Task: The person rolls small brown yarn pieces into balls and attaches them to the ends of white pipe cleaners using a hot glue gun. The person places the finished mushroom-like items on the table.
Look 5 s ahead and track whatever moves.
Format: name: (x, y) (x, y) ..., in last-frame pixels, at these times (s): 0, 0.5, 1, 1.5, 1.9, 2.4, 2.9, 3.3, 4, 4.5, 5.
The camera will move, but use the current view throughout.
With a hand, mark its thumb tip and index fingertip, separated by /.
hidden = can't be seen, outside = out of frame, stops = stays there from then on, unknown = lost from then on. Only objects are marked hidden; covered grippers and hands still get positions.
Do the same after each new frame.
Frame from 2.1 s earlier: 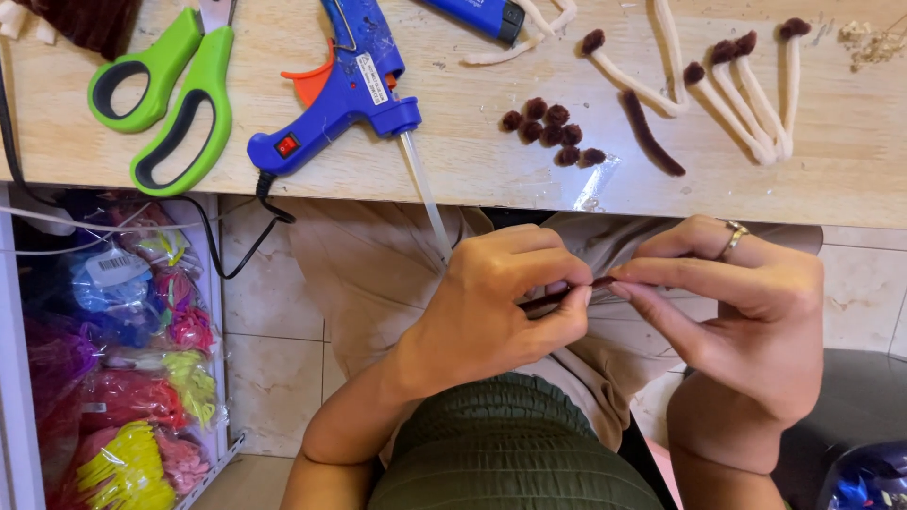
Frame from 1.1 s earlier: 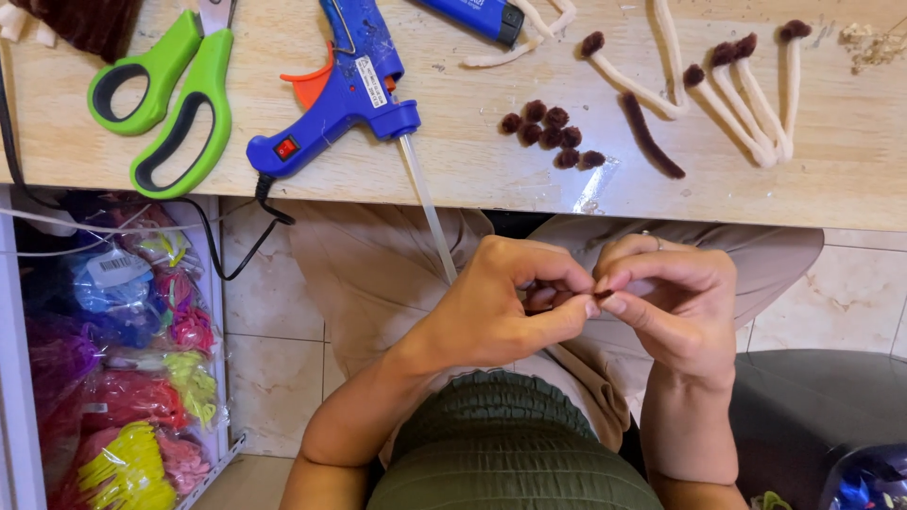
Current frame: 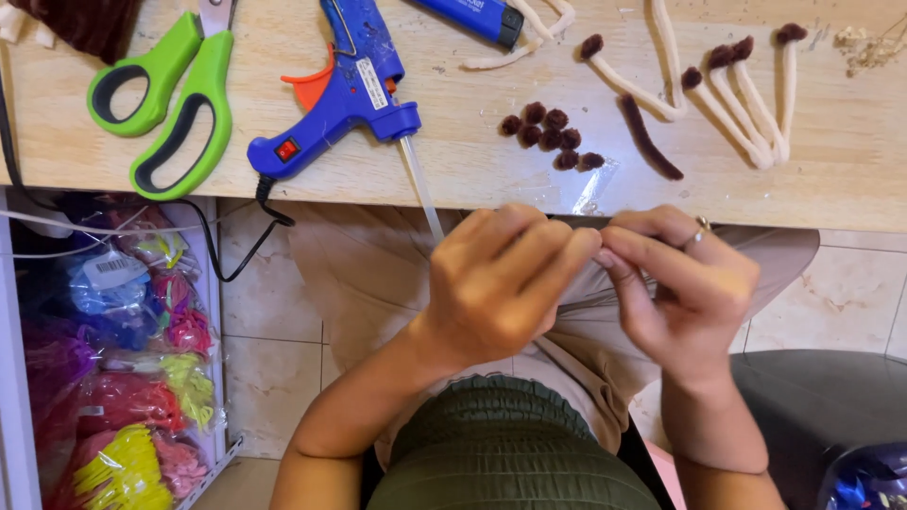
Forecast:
brown fuzzy piece rolled into a ball: (599, 244) (608, 245) (617, 246) (633, 264) (607, 272) (601, 257) (595, 289) (589, 255) (593, 249) (591, 262) (597, 282)
left hand: (586, 252)/(587, 236) (589, 259)/(583, 256) (586, 291)/(599, 257) (618, 252)/(624, 248) (594, 254)/(597, 258) (592, 263)/(596, 264) (590, 287)/(593, 290) (585, 260)/(582, 266) (575, 263)/(585, 253) (595, 282)/(589, 257) (595, 286)/(593, 279)
right hand: (604, 242)/(602, 243) (616, 237)/(595, 259) (656, 231)/(623, 238) (637, 256)/(636, 263) (608, 290)/(630, 237) (617, 250)/(624, 255) (590, 295)/(605, 272) (608, 253)/(605, 256) (591, 251)/(608, 248) (598, 269)/(603, 259) (608, 295)/(615, 283)

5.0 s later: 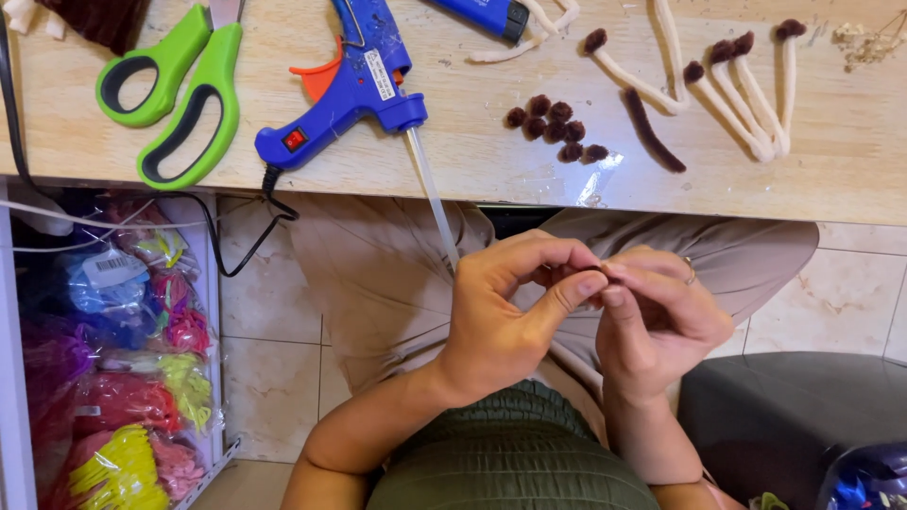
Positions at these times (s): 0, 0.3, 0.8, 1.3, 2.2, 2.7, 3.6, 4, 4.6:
brown fuzzy piece rolled into a ball: (601, 272) (605, 275) (596, 260) (599, 281) (520, 146) stops
brown fuzzy piece rolled into a ball: (648, 135) (648, 135) (648, 135) (648, 135) (657, 155) (599, 227) (605, 244) (602, 248) (608, 232)
left hand: (598, 276)/(596, 270) (602, 277)/(599, 264) (590, 264)/(589, 250) (587, 289)/(598, 272) (582, 204)/(586, 175) (604, 229)/(603, 214) (605, 252)/(605, 237) (603, 260)/(596, 243) (612, 250)/(603, 229)
right hand: (610, 287)/(617, 275) (614, 291)/(624, 271) (593, 277)/(609, 277) (605, 291)/(633, 274) (685, 175)/(686, 184) (612, 273)/(623, 268) (627, 245)/(630, 236) (624, 256)/(620, 254) (627, 267)/(622, 261)

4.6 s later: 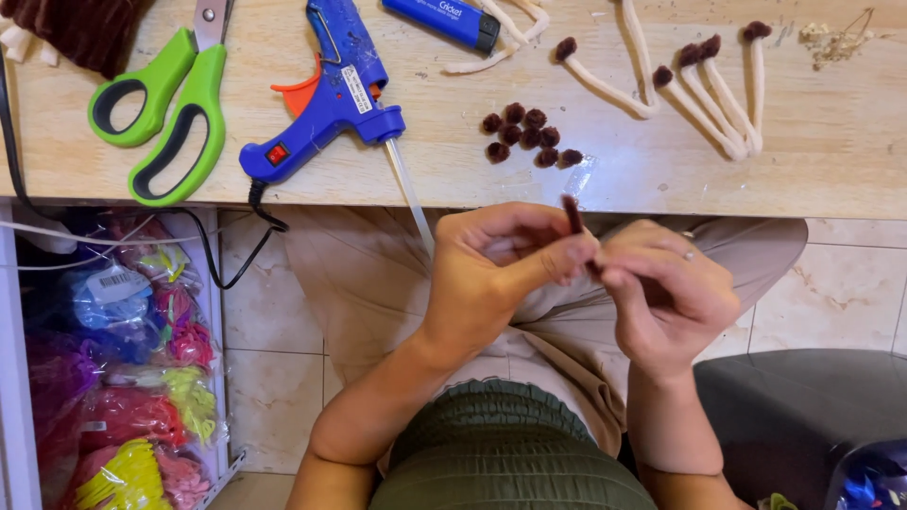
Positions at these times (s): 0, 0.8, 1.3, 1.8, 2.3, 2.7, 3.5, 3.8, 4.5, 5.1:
brown fuzzy piece rolled into a ball: (581, 235) (593, 259) (592, 246) (597, 265) (593, 252) (598, 258) (588, 245) (608, 227) (611, 250) (594, 225)
left hand: (587, 252)/(579, 232) (561, 259)/(575, 245) (578, 261)/(587, 259) (587, 260)/(581, 253) (563, 249)/(561, 250) (561, 253)/(579, 247) (569, 251)/(569, 258) (580, 258)/(591, 234) (604, 234)/(606, 235) (580, 233)/(590, 233)
right hand: (604, 268)/(601, 263) (602, 262)/(601, 259) (595, 243)/(601, 242) (601, 269)/(613, 267) (604, 262)/(602, 245) (608, 251)/(612, 254) (593, 246)/(595, 238) (618, 223)/(625, 233) (625, 250)/(619, 247) (631, 217)/(607, 213)

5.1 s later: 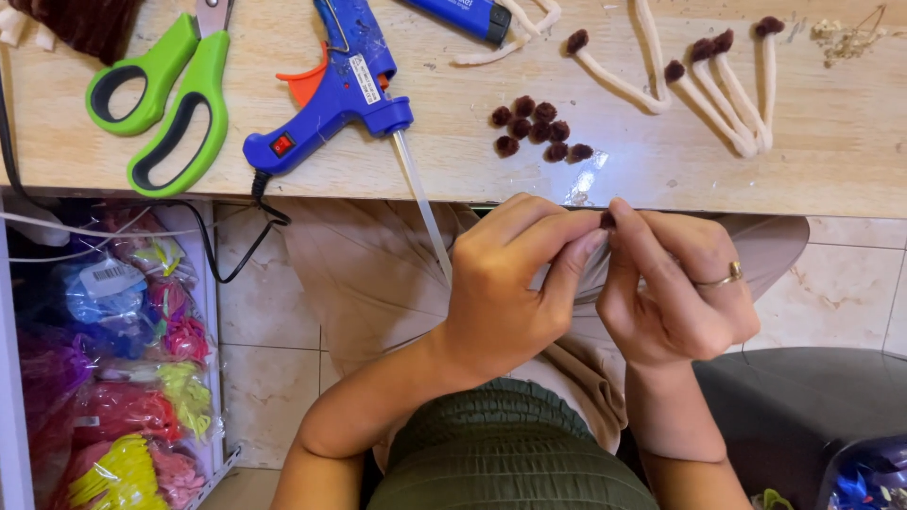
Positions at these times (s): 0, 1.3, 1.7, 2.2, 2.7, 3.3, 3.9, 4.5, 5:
brown fuzzy piece rolled into a ball: (607, 220) (597, 244) (591, 253) (601, 255) (606, 242) (607, 155) (587, 102) stops
white V-shaped pipe cleaner with brown tips: (717, 109) (717, 109) (717, 109) (717, 109) (717, 109) (717, 109) (709, 103) (611, 198) (458, 96)
left hand: (591, 228)/(600, 228) (592, 247)/(594, 246) (588, 259)/(591, 261) (593, 281)/(594, 257) (581, 263)/(602, 231) (579, 163)/(598, 147) (583, 155)/(587, 151) (605, 214)/(607, 203) (444, 96)/(443, 96)
right hand: (642, 212)/(618, 207) (615, 245)/(604, 236) (600, 255)/(597, 245) (606, 285)/(618, 258) (610, 258)/(624, 249) (608, 155)/(615, 147) (708, 114)/(729, 122) (606, 229)/(621, 224) (621, 118)/(650, 91)

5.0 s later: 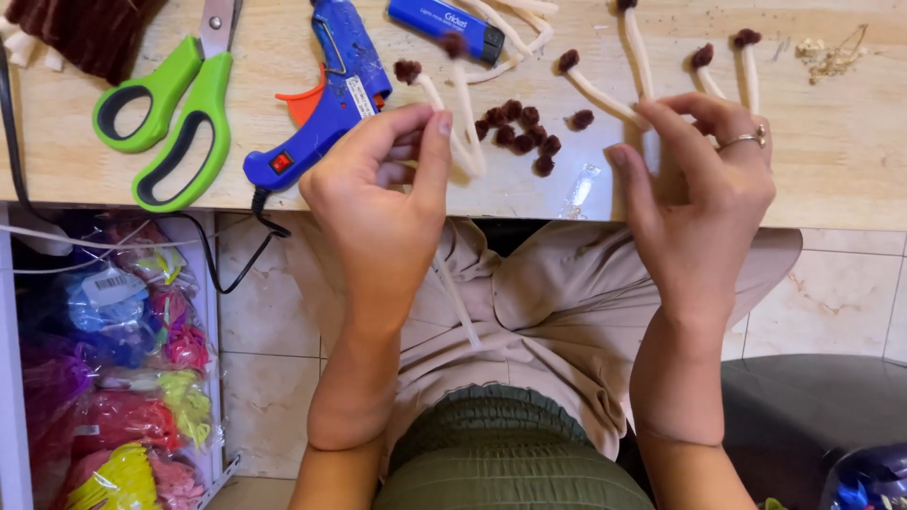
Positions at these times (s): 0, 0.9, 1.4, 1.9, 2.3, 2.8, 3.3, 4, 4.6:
brown fuzzy piece rolled into a ball: (581, 119) (581, 119) (581, 119) (581, 119) (581, 119) (585, 128) (611, 193) (613, 187) (515, 420)
blue hot glue gun: (344, 102) (339, 105) (337, 117) (345, 116) (343, 111) (371, 171) (482, 270) (480, 265) (441, 202)
white V-shaped pipe cleaner with brown tips: (453, 116) (419, 111) stops
plain white bent pipe cleaner: (507, 21) (504, 6) outside (598, 5) (604, 45) stops
left hand: (440, 116)/(440, 115) (327, 158)/(311, 84) (296, 154)/(297, 99) (296, 164)/(310, 102) (322, 168)/(312, 83) (410, 207)/(390, 196) (501, 333)/(457, 271) (501, 316)/(459, 260) (488, 215)/(424, 196)
right hand: (614, 135)/(641, 109) (531, 43)/(533, 45) outside/(632, 4) outside/(670, 17) (656, 75)/(699, 38) (579, 120)/(587, 126) (622, 199)/(649, 165) (623, 194)/(648, 157) (529, 436)/(535, 373)

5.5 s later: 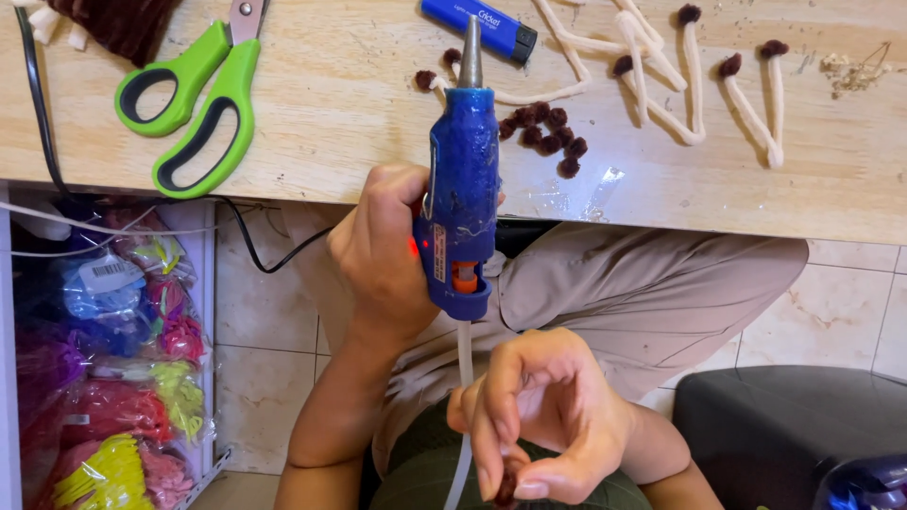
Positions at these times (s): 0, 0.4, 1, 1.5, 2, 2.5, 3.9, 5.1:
brown fuzzy piece rolled into a ball: (507, 484) (587, 407) (627, 182) (625, 185) (673, 181) (708, 166) (710, 228) (689, 251)
blue hot glue gun: (462, 191) (417, 169) (496, 265) (493, 259) (451, 217) (368, 99) (387, 105) (387, 105)
plain white bent pipe cleaner: (643, 57) (643, 57) (643, 57) (643, 57) (643, 57) (643, 57) (713, 252) (678, 262)
left hand: (495, 189)/(430, 186) (463, 213)/(397, 204) (477, 354)/(450, 286) (485, 343)/(440, 286) (499, 264)/(447, 230) (353, 146)/(336, 64) (687, 252)/(680, 244) (675, 246)/(664, 260)
right hand: (517, 484)/(511, 430) (601, 409)/(608, 368) (638, 189)/(684, 174) (636, 193)/(679, 175) (688, 189)/(731, 171) (716, 166)/(764, 174) (720, 244)/(776, 237) (693, 258)/(760, 272)

